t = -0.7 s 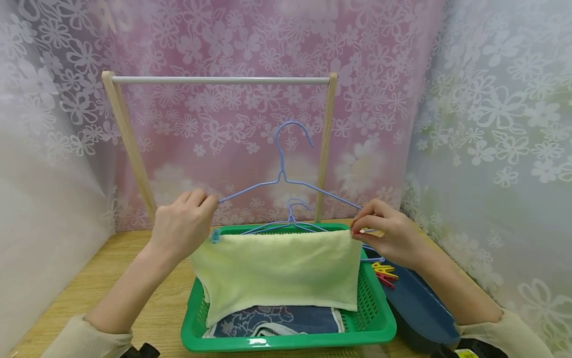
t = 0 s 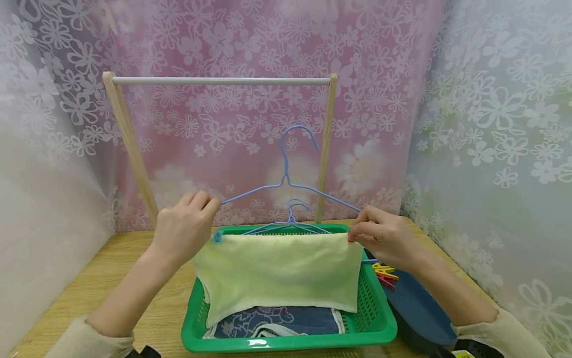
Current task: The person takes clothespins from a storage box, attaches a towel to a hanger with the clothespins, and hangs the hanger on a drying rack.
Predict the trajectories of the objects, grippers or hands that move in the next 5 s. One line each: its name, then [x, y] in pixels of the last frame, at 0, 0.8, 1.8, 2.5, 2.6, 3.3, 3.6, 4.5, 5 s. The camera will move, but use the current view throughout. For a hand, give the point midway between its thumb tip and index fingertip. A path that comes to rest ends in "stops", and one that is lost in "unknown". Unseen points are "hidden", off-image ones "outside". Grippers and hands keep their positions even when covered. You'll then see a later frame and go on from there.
red clothespin: [351, 238] [351, 237] [350, 238] [350, 235] [350, 234] [350, 228] [347, 224] [306, 172] [291, 173]
blue wire hanger: [286, 185] [286, 187] [287, 186] [286, 183] [286, 183] [285, 182] [280, 178] [219, 128] [204, 128]
pale yellow towel: [281, 271] [281, 271] [281, 270] [282, 270] [282, 270] [282, 271] [280, 270] [235, 238] [219, 239]
light blue clothespin: [218, 237] [217, 237] [217, 236] [217, 236] [218, 236] [218, 235] [213, 234] [153, 208] [137, 209]
left hand: [218, 206] [216, 205] [217, 202] [217, 201] [217, 201] [216, 202] [210, 200] [139, 172] [124, 172]
right hand: [356, 239] [355, 238] [354, 238] [354, 238] [354, 238] [353, 234] [366, 221] [363, 198] [344, 180]

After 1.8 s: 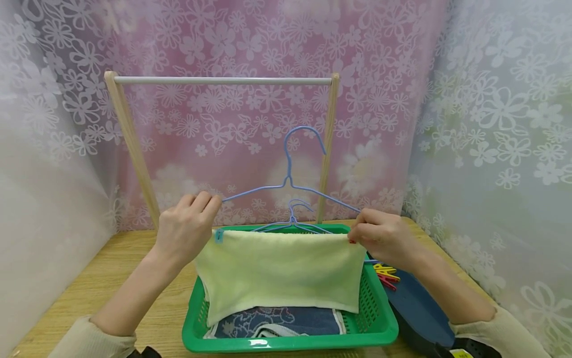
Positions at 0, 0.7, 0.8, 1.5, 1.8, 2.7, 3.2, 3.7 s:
red clothespin: [351, 239] [352, 235] [352, 234] [352, 229] [349, 225] [307, 172] [293, 173] [268, 166]
blue wire hanger: [289, 186] [288, 183] [288, 183] [287, 182] [281, 178] [220, 128] [206, 128] [185, 124]
pale yellow towel: [282, 271] [283, 271] [283, 271] [283, 271] [281, 270] [236, 238] [220, 239] [199, 233]
light blue clothespin: [218, 236] [218, 236] [218, 236] [219, 235] [214, 234] [154, 208] [138, 208] [116, 202]
left hand: [218, 201] [218, 201] [218, 201] [217, 202] [211, 200] [140, 172] [125, 172] [98, 171]
right hand: [355, 239] [356, 239] [356, 238] [355, 235] [368, 221] [364, 198] [346, 180] [329, 176]

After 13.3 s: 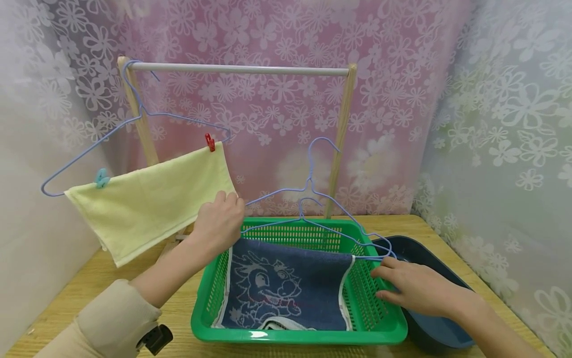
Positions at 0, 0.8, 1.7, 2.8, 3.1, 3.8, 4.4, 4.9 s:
blue notched wire hanger: [310, 191] [300, 176] [288, 146] [287, 148] [287, 149] [286, 151] [289, 154] [289, 156]
navy towel with dragon print: [286, 284] [286, 280] [283, 267] stops
left hand: [242, 214] [226, 207] [211, 183] [209, 185] [212, 185] [210, 186] stops
right hand: [378, 289] [379, 290] [385, 290] [401, 264] [405, 257] stops

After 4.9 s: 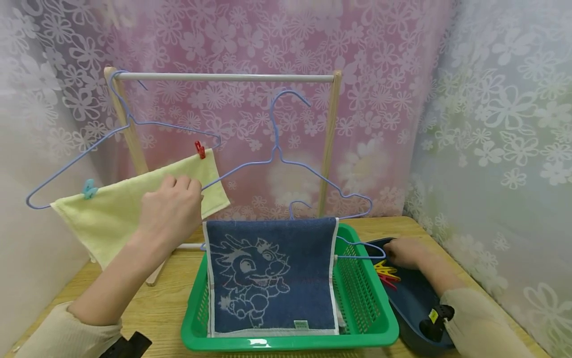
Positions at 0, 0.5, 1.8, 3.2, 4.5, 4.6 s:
yellow clothespin: [385, 267] [385, 267] [384, 263] [392, 251] [400, 234] [400, 233]
right hand: [394, 259] [384, 263] [385, 268] [389, 244] [401, 229] [402, 228]

